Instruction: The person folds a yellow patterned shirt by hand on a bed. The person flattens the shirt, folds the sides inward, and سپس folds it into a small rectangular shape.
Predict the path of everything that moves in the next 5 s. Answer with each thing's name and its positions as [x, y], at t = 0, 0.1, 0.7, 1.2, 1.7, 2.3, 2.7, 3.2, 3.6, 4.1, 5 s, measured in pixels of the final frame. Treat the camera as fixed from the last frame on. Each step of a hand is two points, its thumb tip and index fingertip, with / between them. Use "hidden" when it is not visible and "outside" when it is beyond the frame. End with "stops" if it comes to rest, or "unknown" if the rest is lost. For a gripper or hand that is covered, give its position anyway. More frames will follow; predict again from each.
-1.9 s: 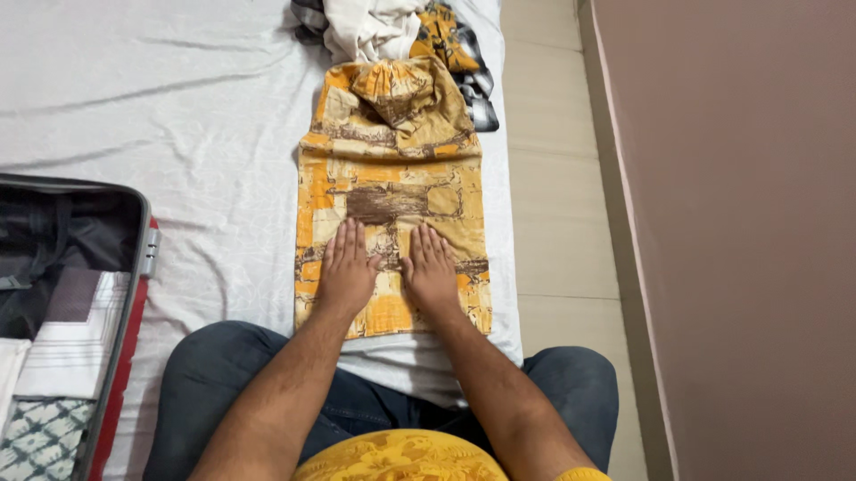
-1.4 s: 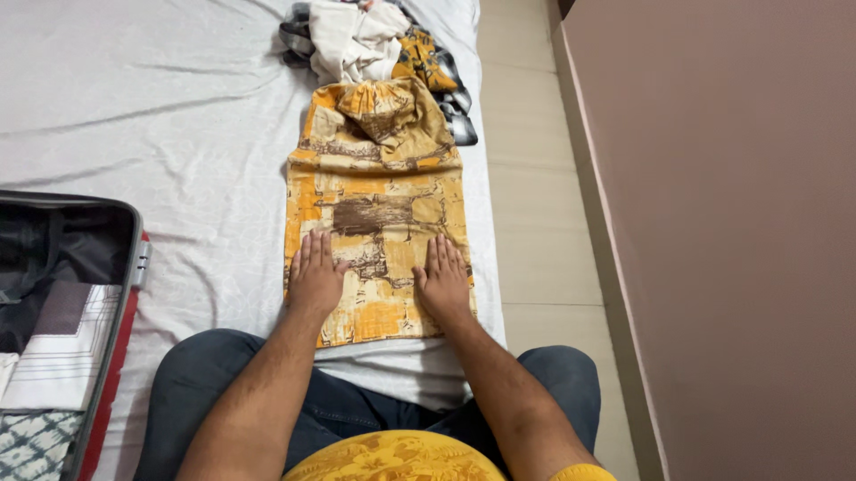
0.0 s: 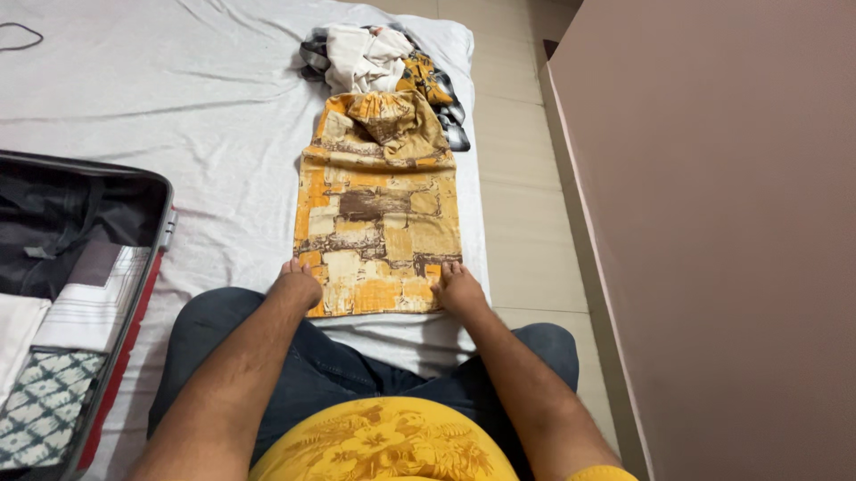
left hand: [307, 295]/[304, 268] [306, 300]/[304, 276] [302, 316]/[293, 305] [309, 292]/[305, 285] [303, 310]/[291, 298] [338, 287]/[340, 285] [365, 308]/[371, 272] [381, 284]/[377, 256] [380, 258]/[376, 230] [371, 240]/[353, 210] [346, 256]/[324, 221]
right hand: [434, 285]/[448, 262] [437, 288]/[448, 265] [449, 308]/[448, 304] [454, 298]/[452, 303] [457, 296]/[454, 301] [435, 293]/[438, 295] [404, 305]/[408, 276] [385, 279]/[394, 253] [384, 256]/[390, 231] [395, 237]/[406, 217] [423, 252]/[446, 231]

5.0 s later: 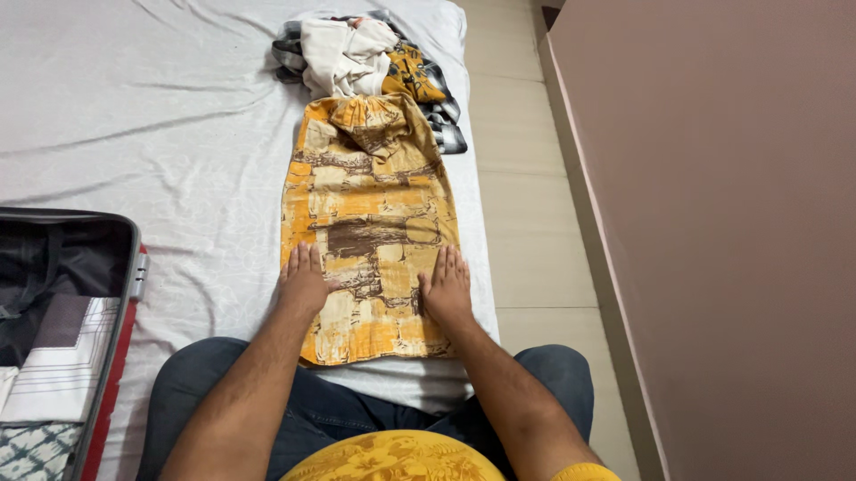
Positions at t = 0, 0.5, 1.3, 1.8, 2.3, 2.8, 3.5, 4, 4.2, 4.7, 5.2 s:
left hand: [339, 281]/[312, 244] [323, 318]/[301, 265] [307, 331]/[289, 326] [288, 327]/[286, 319] [286, 316]/[293, 310] [291, 334]/[289, 327] [291, 327]/[294, 314] [339, 311]/[347, 281] [355, 313]/[358, 272] [369, 284]/[365, 252] [356, 239]/[345, 209]
right hand: [422, 273]/[446, 247] [422, 285]/[447, 258] [437, 307]/[450, 275] [456, 308]/[461, 304] [450, 315]/[465, 312] [456, 318]/[462, 323] [456, 318]/[469, 314] [406, 303]/[412, 293] [392, 301]/[396, 269] [372, 277]/[379, 248] [372, 240]/[381, 214]

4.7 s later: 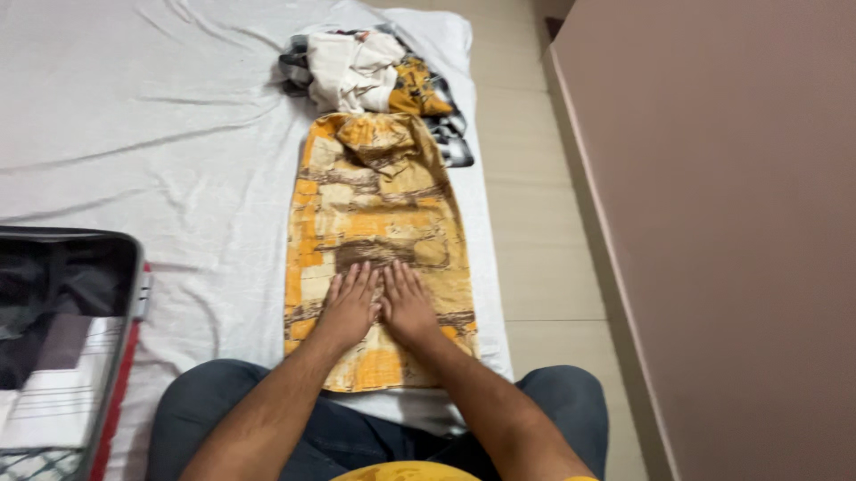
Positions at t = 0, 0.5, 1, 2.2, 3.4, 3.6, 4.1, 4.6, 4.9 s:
left hand: [378, 305]/[373, 270] [364, 258]/[352, 227] [333, 256]/[316, 227] [299, 321]/[286, 279] [290, 343]/[287, 325] [293, 349]/[287, 333] [295, 339]/[293, 330] [294, 329]/[293, 323] [293, 340]/[294, 333]
right hand: [381, 296]/[388, 266] [380, 258]/[389, 231] [414, 250]/[434, 224] [436, 295]/[456, 268] [462, 339]/[460, 316] [462, 338]/[477, 321] [458, 336]/[463, 324] [462, 336]/[465, 333] [463, 350]/[466, 344]

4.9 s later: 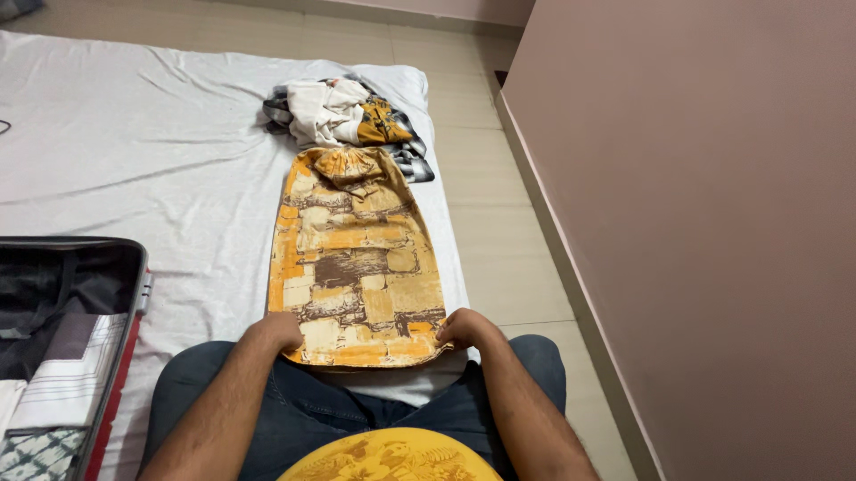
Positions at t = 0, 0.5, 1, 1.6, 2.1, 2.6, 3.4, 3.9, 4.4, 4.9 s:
left hand: [287, 344]/[287, 340] [297, 329]/[296, 324] [345, 321]/[352, 293] [356, 307]/[358, 283] [355, 276]/[356, 254] [332, 275]/[323, 252] [305, 311]/[292, 284] [271, 349]/[283, 306] [278, 358]/[278, 329] [288, 348]/[279, 336]
right hand: [439, 343]/[441, 338] [432, 320]/[439, 321] [394, 321]/[390, 308] [364, 313]/[364, 286] [362, 280]/[366, 256] [384, 268]/[401, 246] [413, 297]/[430, 273] [416, 319]/[432, 288] [421, 335]/[431, 300] [426, 339]/[431, 321]

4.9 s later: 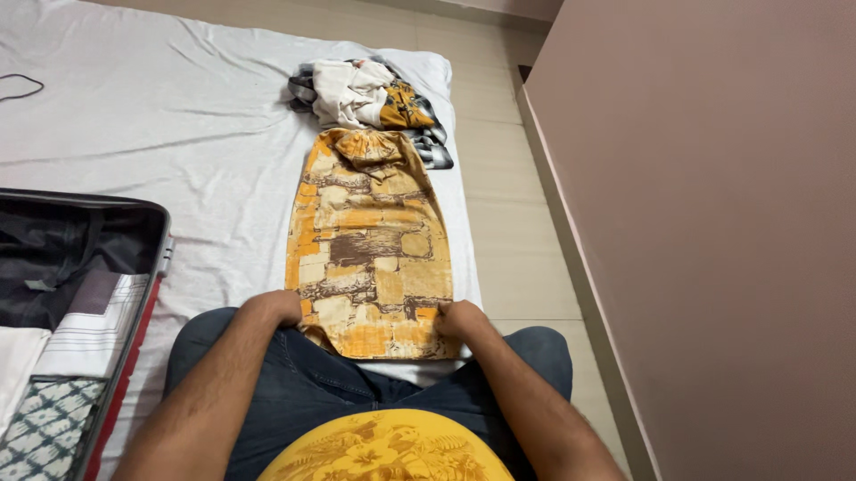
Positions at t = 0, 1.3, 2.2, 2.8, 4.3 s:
left hand: [299, 321]/[291, 309] [300, 320]/[297, 325] [359, 283]/[366, 271] [370, 262]/[371, 240] [305, 299]/[292, 267]
right hand: [436, 321]/[442, 304] [452, 339]/[461, 341] [406, 298]/[408, 286] [373, 270]/[377, 246] [425, 278]/[441, 256]

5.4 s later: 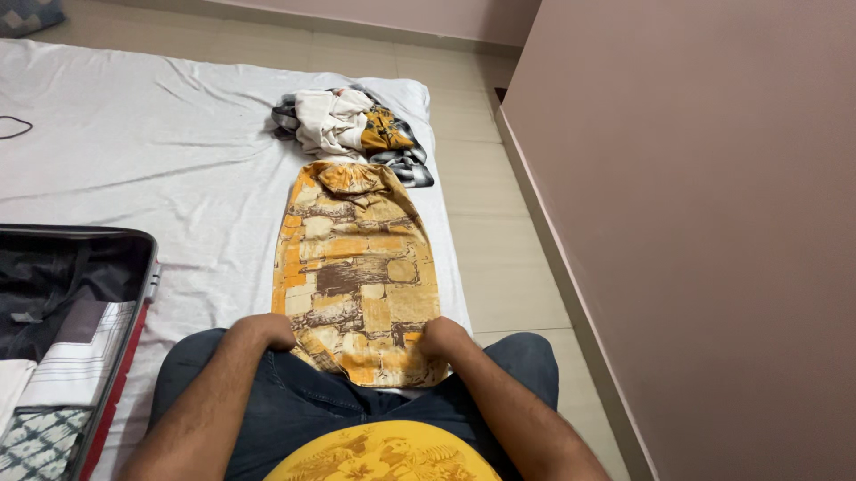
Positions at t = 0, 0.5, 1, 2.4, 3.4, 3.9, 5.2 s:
left hand: [278, 342]/[280, 338] [304, 346]/[313, 327] [312, 347]/[324, 335] [360, 272]/[361, 253] [330, 240]/[320, 222] [315, 267]/[302, 247] [309, 366]/[292, 351]
right hand: [424, 346]/[432, 342] [417, 347]/[424, 344] [400, 341]/[402, 337] [364, 275]/[369, 253] [395, 241]/[408, 222] [413, 265]/[428, 246] [435, 340]/[440, 330]

